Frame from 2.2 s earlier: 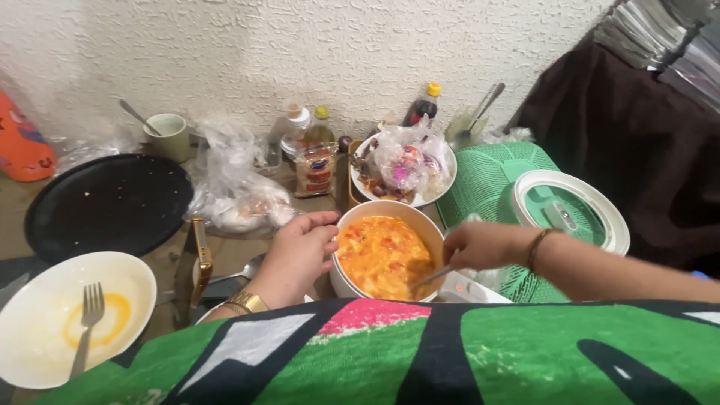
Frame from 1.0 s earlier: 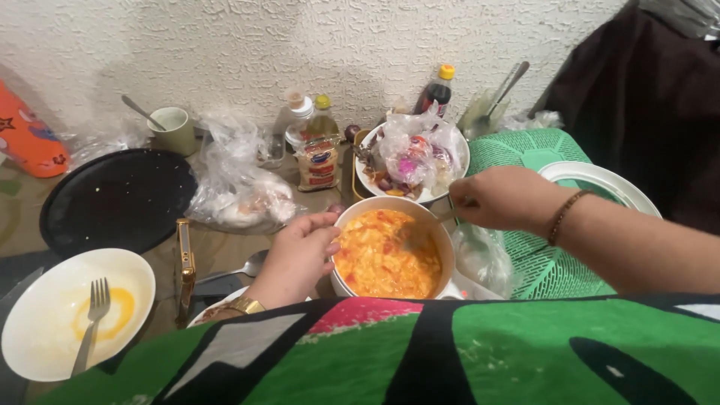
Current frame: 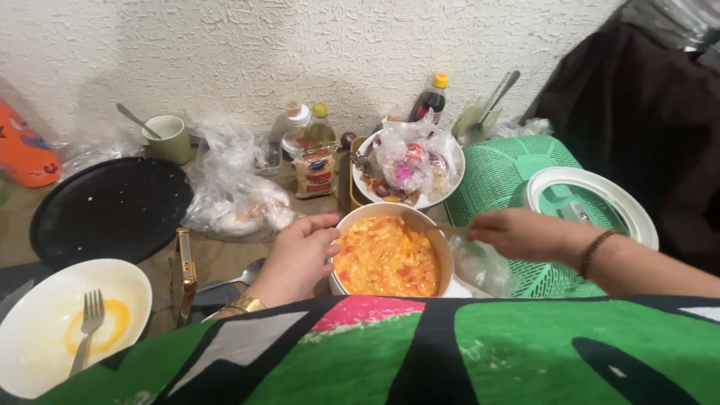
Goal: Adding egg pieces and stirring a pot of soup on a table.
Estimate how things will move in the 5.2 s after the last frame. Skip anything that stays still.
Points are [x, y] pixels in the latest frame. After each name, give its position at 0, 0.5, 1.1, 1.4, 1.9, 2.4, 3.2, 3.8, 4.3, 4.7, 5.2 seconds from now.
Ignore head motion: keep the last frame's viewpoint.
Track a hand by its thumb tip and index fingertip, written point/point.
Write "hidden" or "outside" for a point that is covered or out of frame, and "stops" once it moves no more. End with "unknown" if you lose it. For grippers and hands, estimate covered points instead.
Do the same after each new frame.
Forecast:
metal stirring spoon: [446, 231] [407, 287] [415, 300] [439, 257] [443, 253] [436, 230] [433, 230] [410, 261] [423, 252] [412, 244] [417, 276]
left hand: [335, 232]/[338, 222] [340, 234]/[344, 225] [338, 238]/[341, 230] [333, 239]/[339, 229] [330, 238]/[336, 227] [335, 236]/[338, 227] [328, 234]/[332, 224] [321, 238]/[327, 228] stops
right hand: [474, 235]/[468, 240] [448, 288]/[440, 291] [456, 301]/[445, 301] [474, 264]/[470, 262] [473, 247]/[470, 248] [476, 223]/[466, 222] [463, 232]/[455, 230] [423, 264]/[426, 257] [457, 257]/[446, 253] [455, 251]/[443, 246] [444, 274]/[436, 275]

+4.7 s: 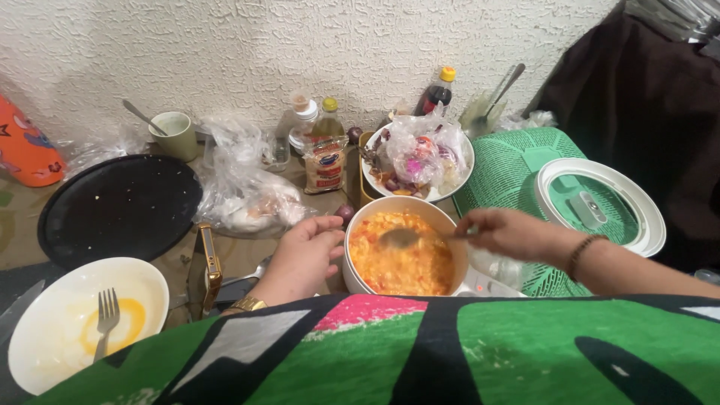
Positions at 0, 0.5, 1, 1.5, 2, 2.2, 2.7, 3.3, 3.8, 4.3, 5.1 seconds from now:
metal stirring spoon: [425, 237] [432, 269] [457, 251] [437, 232] [422, 243] [439, 231] [441, 213] [448, 224] [427, 265] [455, 274] [455, 284]
left hand: [338, 234]/[342, 225] [337, 236]/[341, 226] [342, 235]/[344, 227] [342, 238]/[344, 229] [342, 233]/[344, 223] [345, 241]/[344, 230] [361, 240]/[357, 229] [370, 220]/[370, 210] [357, 214]/[358, 205] [348, 211]/[352, 203] [328, 227]/[334, 219]
right hand: [469, 243]/[456, 239] [460, 266]/[451, 267] [476, 254]/[471, 253] [460, 241]/[461, 236] [453, 245]/[453, 244] [463, 235]/[462, 229] [465, 220]/[459, 215] [484, 224]/[475, 219] [463, 255]/[449, 252] [468, 276]/[469, 275] [479, 283]/[478, 281]

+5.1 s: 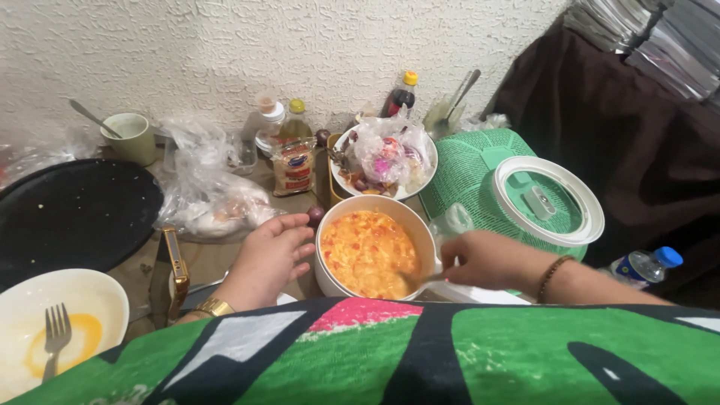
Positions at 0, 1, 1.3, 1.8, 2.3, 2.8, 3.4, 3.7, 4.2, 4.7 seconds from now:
metal stirring spoon: [428, 279] [413, 240] [413, 287] [414, 251] [411, 229] [397, 251] [403, 241] [396, 248] [414, 229] [415, 242]
right hand: [449, 277]/[448, 275] [439, 249]/[445, 247] [425, 289]/[429, 291] [435, 259]/[435, 256] [432, 239]/[437, 236] [425, 261]/[426, 258] [434, 249]/[431, 244] [402, 254]/[408, 250] [435, 230]/[438, 228] [450, 239]/[445, 236]

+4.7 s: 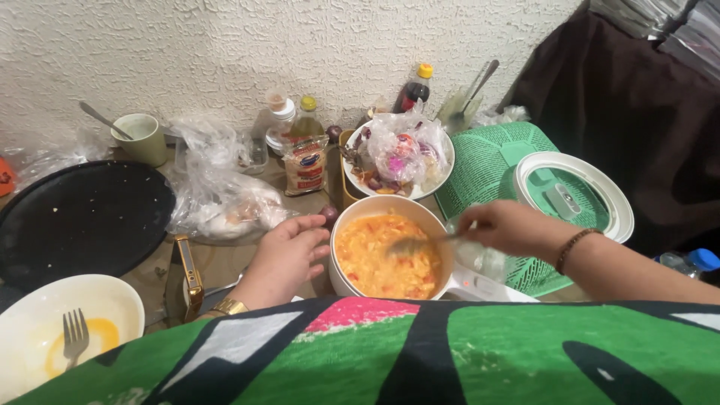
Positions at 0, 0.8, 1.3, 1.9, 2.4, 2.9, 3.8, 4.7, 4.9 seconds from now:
metal stirring spoon: [430, 241] [437, 230] [435, 230] [437, 232] [410, 267] [413, 253] [420, 257] [432, 278] [418, 236]
right hand: [466, 238]/[461, 235] [462, 234]/[465, 229] [469, 237]/[470, 234] [463, 242]/[467, 239] [442, 276]/[433, 268] [431, 272]/[424, 262] [436, 260]/[436, 261] [445, 268]/[443, 269] [446, 231]/[441, 229]

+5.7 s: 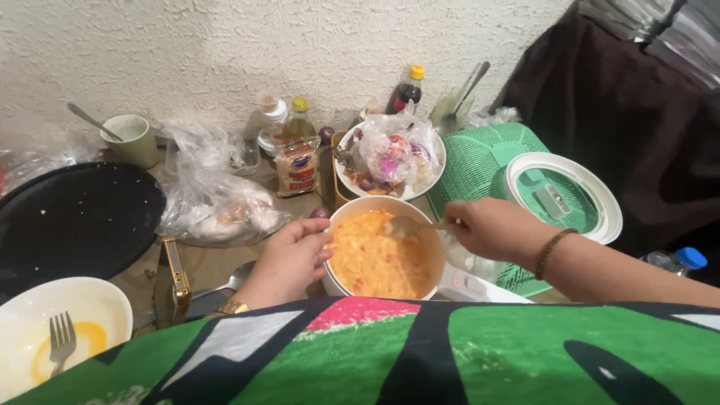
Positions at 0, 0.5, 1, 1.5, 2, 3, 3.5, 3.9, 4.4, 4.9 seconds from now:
metal stirring spoon: [429, 226] [426, 223] [423, 225] [421, 220] [423, 264] [417, 285] [437, 274] [433, 242] [409, 237] [408, 267]
left hand: [327, 237]/[330, 228] [331, 249]/[331, 239] [352, 265]/[345, 252] [365, 262]/[354, 251] [356, 249]/[350, 238] [341, 229]/[344, 221] [330, 234]/[334, 223] [331, 236]/[333, 227] [324, 238]/[328, 227] [317, 237]/[323, 227]
right hand: [454, 229]/[453, 229] [455, 222]/[449, 220] [447, 211]/[441, 207] [442, 206]/[436, 199] [441, 267]/[438, 265] [429, 283]/[431, 286] [454, 283]/[448, 274] [458, 248]/[452, 245] [437, 252]/[435, 244] [439, 280]/[438, 275]

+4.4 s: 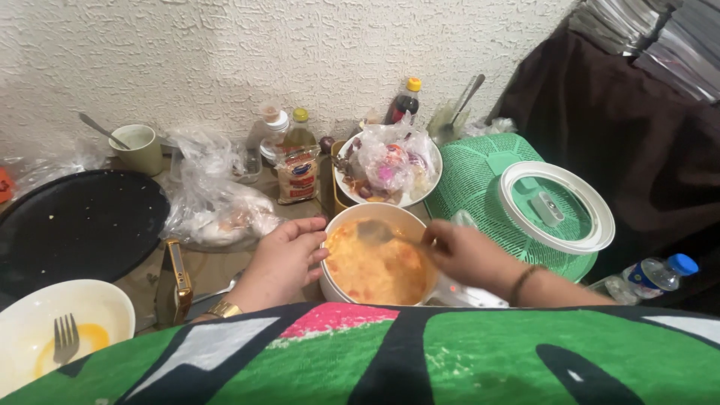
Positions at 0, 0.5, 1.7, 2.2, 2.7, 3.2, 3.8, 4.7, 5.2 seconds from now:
metal stirring spoon: [402, 239] [401, 267] [406, 289] [406, 265] [410, 239] [422, 228] [423, 227] [404, 252] [404, 233]
right hand: [429, 253]/[427, 246] [430, 279]/[430, 276] [431, 296]/[432, 295] [425, 272]/[420, 269] [431, 244]/[428, 240] [450, 230]/[452, 228] [454, 228]/[452, 226] [415, 256]/[410, 252] [433, 235]/[427, 231]

